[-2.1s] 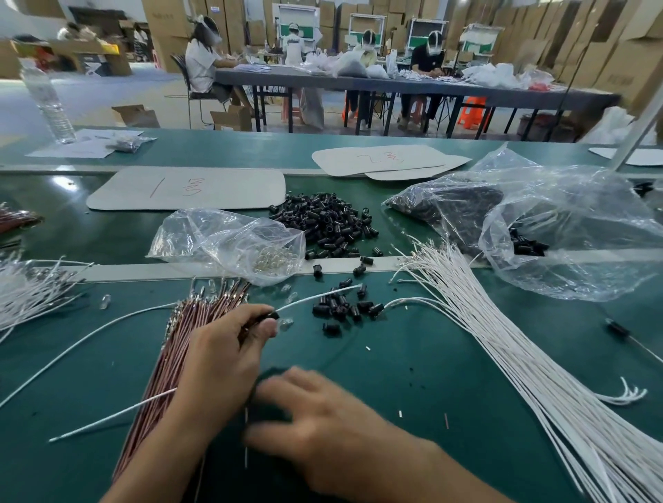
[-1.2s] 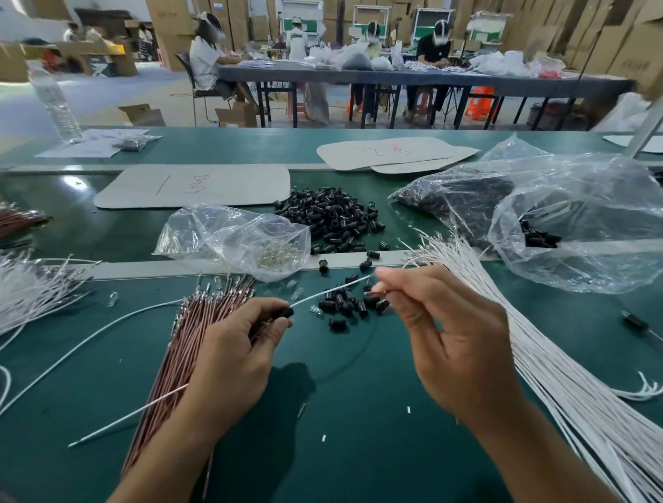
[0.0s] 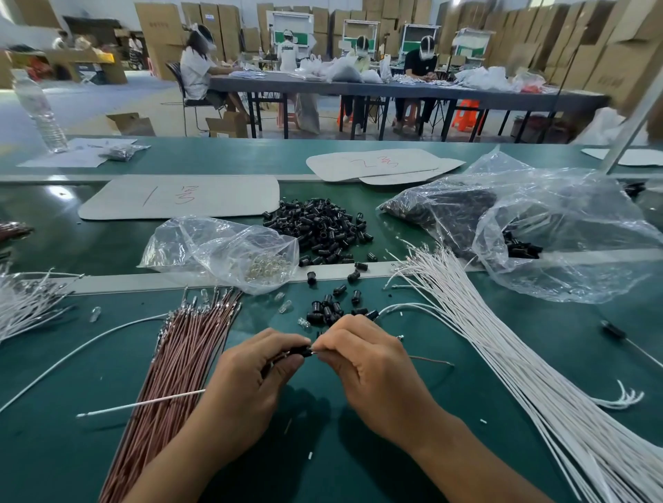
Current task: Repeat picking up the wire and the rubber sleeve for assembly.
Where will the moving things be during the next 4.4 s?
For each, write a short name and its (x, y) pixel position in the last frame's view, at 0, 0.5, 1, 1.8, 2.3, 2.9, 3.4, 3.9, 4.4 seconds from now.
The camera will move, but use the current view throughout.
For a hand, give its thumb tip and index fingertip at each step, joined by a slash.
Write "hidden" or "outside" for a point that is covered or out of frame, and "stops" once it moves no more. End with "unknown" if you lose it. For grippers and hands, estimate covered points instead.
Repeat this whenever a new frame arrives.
black rubber sleeve: (300, 352) (303, 349) (305, 354) (305, 353) (293, 352) (283, 345) (295, 357) (309, 364) hidden
white wire: (186, 394) (190, 394) (190, 396) (193, 389) (191, 385) (185, 380) (193, 373) (149, 382) (110, 382)
brown wire: (420, 358) (430, 366) (418, 365) (328, 354) (321, 351) (326, 343) (323, 358) (219, 368) (206, 370)
left hand: (299, 359)/(313, 344) (303, 357)/(313, 344) (304, 365)/(317, 344) (306, 365)/(315, 350) (296, 363)/(302, 355) (286, 358)/(291, 350) (302, 369)/(305, 364) (321, 373)/(324, 360) (286, 347)/(292, 354)
right hand: (321, 341)/(316, 342) (324, 339)/(322, 337) (320, 347)/(311, 331) (317, 351)/(308, 331) (323, 349)/(316, 325) (362, 347)/(354, 346) (367, 335)/(339, 322) (335, 352)/(325, 331) (307, 296)/(294, 295)

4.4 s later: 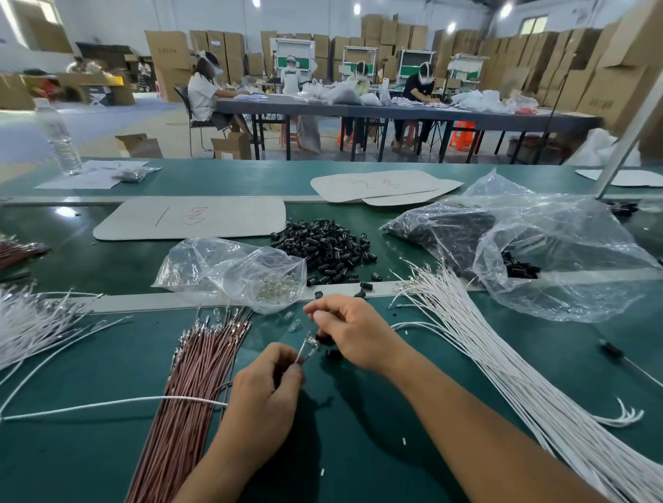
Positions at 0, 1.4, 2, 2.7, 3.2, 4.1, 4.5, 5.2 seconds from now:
white wire: (135, 399) (149, 397) (142, 398) (144, 396) (143, 413) (148, 427) stops
brown wire: (223, 388) (232, 382) (231, 382) (232, 379) (231, 397) stops
small clear bulb: (312, 341) (342, 351) (330, 358) (332, 355) (313, 330) (321, 335) stops
left hand: (298, 365)/(304, 372) (325, 358)/(322, 366) (325, 364)/(330, 367) (329, 362)/(335, 365) (314, 342)/(320, 342) (325, 350)/(326, 345) (325, 352)/(326, 344) (329, 353)/(328, 350)
right hand: (316, 316)/(304, 315) (347, 351)/(340, 344) (338, 359)/(331, 351) (338, 354)/(331, 346) (333, 344)/(323, 348) (323, 351)/(323, 353) (324, 350)/(320, 347) (328, 349)/(323, 353)

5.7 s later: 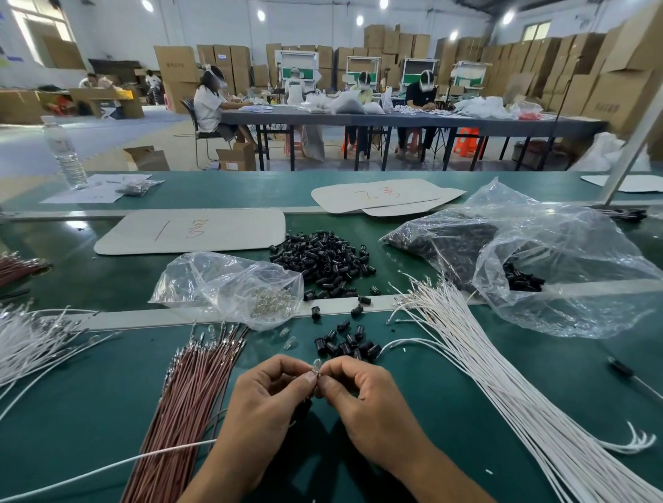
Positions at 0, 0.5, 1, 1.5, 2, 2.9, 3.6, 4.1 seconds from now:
white wire: (124, 462) (124, 467) (123, 466) (117, 466) (119, 465) (118, 462) (117, 461) (145, 453)
brown wire: (214, 418) (216, 411) (218, 407) stops
small clear bulb: (317, 365) (318, 372) (320, 378) (318, 379) (317, 377) (321, 375) stops
left hand: (316, 379)/(318, 381) (316, 383)/(318, 384) (317, 388)/(319, 390) (315, 388)/(316, 390) (314, 387)/(318, 384) (317, 392)/(324, 381) stops
right hand: (318, 377)/(314, 386) (318, 382)/(312, 393) (318, 391)/(315, 403) (315, 387)/(315, 367) (317, 386)/(308, 367) (322, 383)/(317, 367) (321, 383)/(315, 366) (322, 380)/(314, 360)

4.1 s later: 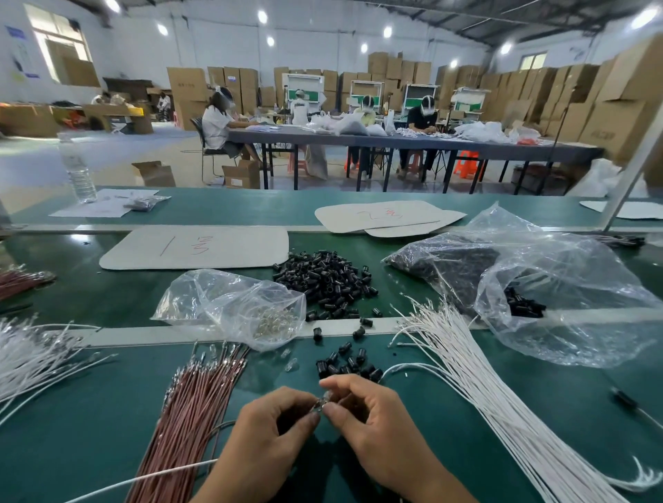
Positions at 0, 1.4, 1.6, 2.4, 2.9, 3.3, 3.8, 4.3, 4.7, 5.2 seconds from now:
white wire: (145, 477) (159, 479) (170, 488) (170, 498) outside outside outside outside stops
brown wire: (221, 427) (215, 439) (217, 445) stops
small clear bulb: (325, 398) (322, 385) (321, 381) (314, 378) (314, 380) (315, 383) (317, 383) (317, 382) (313, 379) (312, 377)
left hand: (318, 418)/(323, 409) (309, 400)/(318, 400) (312, 396)/(321, 401) (312, 389)/(320, 398) (310, 389)/(319, 398) (312, 389)/(319, 401) (312, 390)/(321, 400) (313, 390)/(321, 400) (311, 388)/(319, 397) (310, 388)/(318, 393)

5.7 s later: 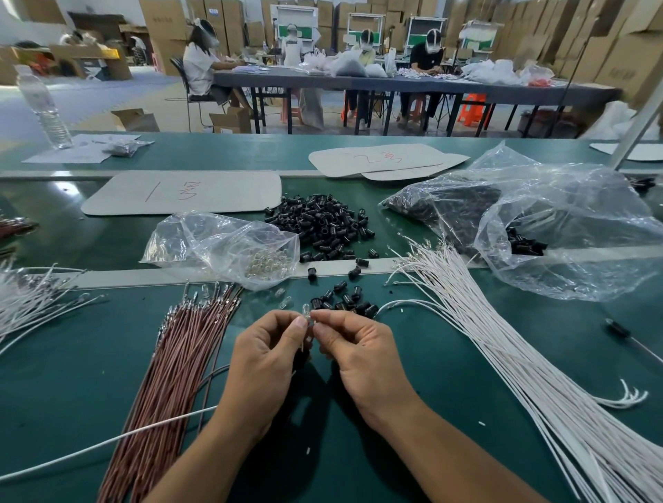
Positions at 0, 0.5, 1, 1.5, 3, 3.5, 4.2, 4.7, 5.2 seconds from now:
black rubber sleeve: (300, 359) (302, 360) (304, 362) (306, 362) (297, 351) (304, 345) (309, 328) (562, 274) outside
white wire: (119, 438) (122, 438) (121, 438) (131, 434) (97, 452) (112, 450) (96, 437) (346, 327) outside
brown wire: (212, 373) (213, 375) (213, 375) (217, 372) (180, 485) hidden hidden (383, 282) (507, 313)
small clear bulb: (307, 310) (309, 313) (311, 315) (313, 315) (330, 327) (330, 328) hidden hidden hidden
left hand: (305, 321)/(312, 325) (306, 322)/(313, 328) (307, 323)/(315, 328) (309, 322)/(316, 329) (295, 347)/(298, 367) (300, 340)/(307, 354) (309, 332)/(322, 332) (326, 343)/(308, 365) (320, 356)/(316, 362)
right hand: (312, 327)/(307, 312) (309, 328)/(310, 325) (308, 330)/(310, 326) (309, 329)/(309, 322) (335, 328)/(329, 328) (323, 332)/(317, 329) (325, 324)/(308, 302) (423, 246)/(407, 248) (634, 257)/(645, 272)

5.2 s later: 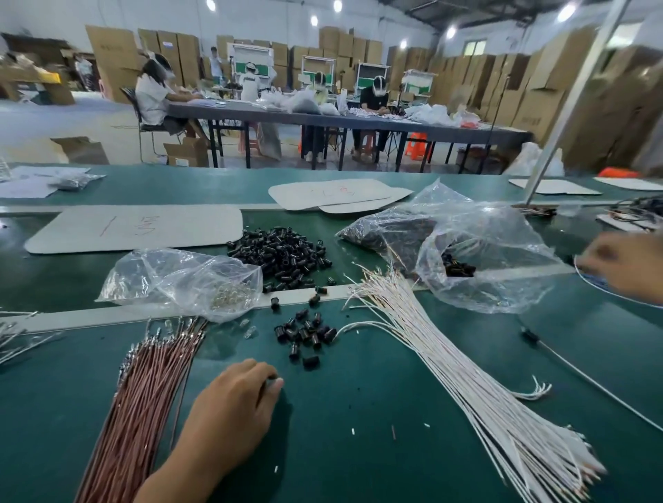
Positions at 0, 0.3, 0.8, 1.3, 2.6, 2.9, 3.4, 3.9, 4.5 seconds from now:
black rubber sleeve: (580, 261) (530, 332) (518, 332) stops
white wire: (616, 295) (591, 314) (544, 351) stops
brown wire: (426, 326) (475, 335) (545, 349) stops
white wire: hidden hidden (413, 340) (305, 342) (495, 348) (436, 403) (443, 403) (427, 399) (421, 392)
black rubber sleeve: (311, 362) (311, 362) (311, 362) (311, 362) (311, 362) (311, 362) (311, 362) (267, 358) (277, 362)
left hand: (285, 378)/(282, 384) (285, 375)/(284, 380) (284, 373)/(281, 377) (303, 365)/(300, 328) (269, 351)/(270, 329) (281, 367)/(284, 364) (276, 366)/(278, 365) (267, 365)/(272, 353) (278, 366)/(280, 361)
right hand: (531, 276)/(539, 288) (544, 336)/(539, 343) (370, 327)/(368, 322) (330, 332)/(324, 336) (325, 294)/(333, 318) (297, 363)/(291, 365) (316, 357)/(310, 350) (297, 355)/(286, 345) (304, 353)/(301, 362)

